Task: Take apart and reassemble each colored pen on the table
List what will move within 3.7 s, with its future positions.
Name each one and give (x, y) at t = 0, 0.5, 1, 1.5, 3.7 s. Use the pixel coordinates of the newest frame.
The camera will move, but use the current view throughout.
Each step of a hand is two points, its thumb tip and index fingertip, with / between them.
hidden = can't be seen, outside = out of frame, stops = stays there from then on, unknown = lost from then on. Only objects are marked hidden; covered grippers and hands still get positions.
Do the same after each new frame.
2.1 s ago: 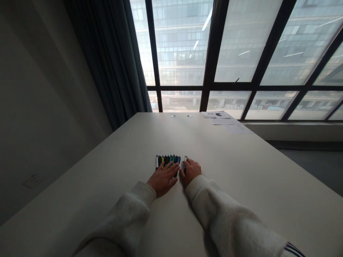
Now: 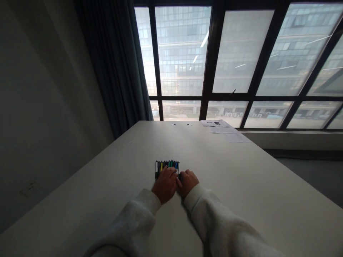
white pen with black grip: (178, 172) (179, 174) (179, 174) (179, 174) (217, 167)
right hand: (177, 178)/(180, 176) (195, 163)/(197, 162) (209, 198)/(207, 194) (209, 224)/(201, 202) (284, 170)/(279, 161)

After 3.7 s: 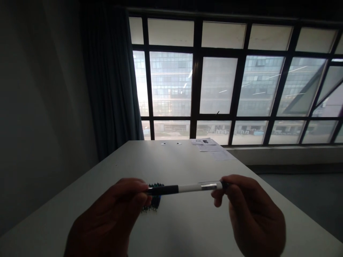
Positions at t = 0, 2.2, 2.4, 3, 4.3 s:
white pen with black grip: (185, 188) (183, 210) (176, 200) (170, 195) (182, 200)
small silver pen tip cone: (146, 191) hidden (135, 201) (183, 186) hidden
left hand: (142, 192)/(139, 187) (141, 191)/(144, 226) (125, 195)/(146, 212) (176, 196)/(179, 197) (181, 202)/(188, 194)

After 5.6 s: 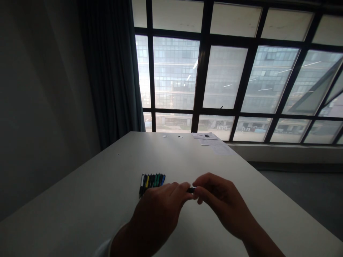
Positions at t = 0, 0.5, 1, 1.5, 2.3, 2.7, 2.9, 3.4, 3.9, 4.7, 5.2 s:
white pen with black grip: (189, 190) (188, 190) (188, 189) (188, 187) (177, 188) (172, 238) (174, 242) (176, 247) (180, 252) outside outside
small silver pen tip cone: (195, 190) (195, 189) (194, 188) (195, 186) (204, 193) (208, 219) (208, 215) (208, 218) hidden hidden (210, 222)
small metal pen spring: hidden hidden hidden hidden hidden hidden hidden hidden hidden (203, 238) (214, 220)
left hand: (193, 196)/(192, 189) (193, 196)/(193, 190) (192, 193)/(192, 187) (188, 192)/(195, 181) (183, 185)/(184, 187) (182, 204)/(181, 207) (183, 207)/(183, 211) (187, 212)/(187, 215) (191, 218)/(193, 221) (204, 234)/(203, 244) (204, 239)/(201, 247)
right hand: (195, 191)/(193, 189) (195, 191)/(195, 193) (197, 193)/(193, 189) (198, 190)/(196, 185) (208, 201)/(204, 200) (217, 227)/(208, 225) (215, 225)/(206, 219) (214, 225)/(207, 220) (208, 221)/(207, 220) (205, 227)/(209, 235) (215, 212)/(217, 219)

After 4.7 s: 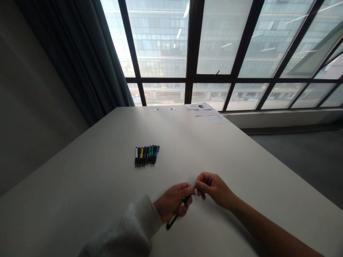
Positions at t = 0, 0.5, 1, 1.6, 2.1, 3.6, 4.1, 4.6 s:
white pen with black grip: (178, 211) (177, 214) (177, 215) (177, 215) (177, 215) (176, 205) (178, 203) (179, 202)
thin black ink refill: hidden (193, 190) (193, 188) (193, 188) (193, 188) (195, 182) stops
small metal pen spring: (193, 190) (204, 176) (206, 178) stops
left hand: (194, 187)/(193, 193) (194, 191)/(192, 196) (194, 189)/(192, 194) (194, 189)/(192, 194) (194, 189)/(192, 194) (184, 180)/(187, 181) (185, 181)/(187, 178) (186, 180)/(187, 178)
right hand: (195, 182)/(198, 187) (205, 170)/(206, 175) (209, 179)/(207, 179) (209, 180)/(211, 184) (205, 177)/(210, 184) (200, 192)/(203, 197) (199, 192)/(202, 198) (196, 191)/(202, 201)

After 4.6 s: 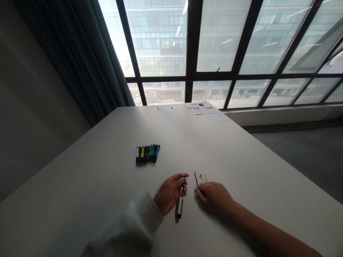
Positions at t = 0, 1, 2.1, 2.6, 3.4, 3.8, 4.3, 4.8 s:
white pen with black grip: (180, 200) (186, 192) (187, 190) stops
left hand: (187, 179)/(188, 176) (189, 177)/(186, 170) (191, 207)/(188, 177) (194, 208)/(190, 183) (181, 184)/(186, 182) (186, 188)/(188, 184) (179, 182)/(174, 191) (175, 187)/(172, 195)
right hand: (197, 189)/(203, 199) (191, 218)/(197, 220) (208, 166)/(215, 177) (206, 168)/(214, 178) (207, 169)/(215, 178) (206, 168)/(214, 178) (207, 169)/(214, 179) (209, 171)/(217, 178)

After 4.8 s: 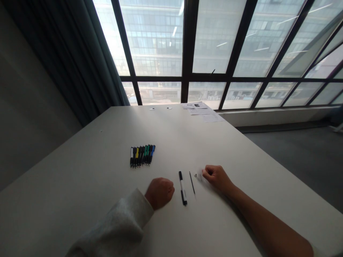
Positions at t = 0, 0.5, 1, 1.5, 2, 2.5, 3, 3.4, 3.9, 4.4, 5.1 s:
white pen with black grip: (183, 188) (182, 188) (173, 181) (166, 171) (178, 178) (177, 176) (177, 178) (177, 178) (178, 174) (177, 175) (177, 180)
thin black ink refill: (192, 183) (192, 181) (192, 182) (186, 182) (210, 148) (186, 163) (182, 160) (179, 158) (176, 156) (175, 153) hidden
small silver pen tip cone: (196, 176) (196, 176) (196, 176) (196, 176) (196, 176) (196, 176) (196, 176) (196, 176) (196, 176) (195, 174) (183, 162)
left hand: (169, 187)/(166, 196) (181, 177)/(174, 183) (179, 171)/(178, 174) (166, 163)/(168, 157) (182, 180)/(183, 175) (183, 177)/(183, 171) (183, 177)/(183, 171) (182, 176)/(185, 172) (175, 169)/(183, 166) (177, 169)/(181, 165) (181, 174)/(185, 172)
right hand: (203, 170)/(211, 178) (192, 187)/(198, 192) (195, 191)/(195, 191) (194, 191)/(195, 193) (201, 158)/(200, 159) (188, 169)/(184, 160) (186, 167)/(185, 163) (187, 167)/(183, 163) (200, 180)/(204, 178) (195, 175)/(198, 176) (183, 162)/(185, 163)

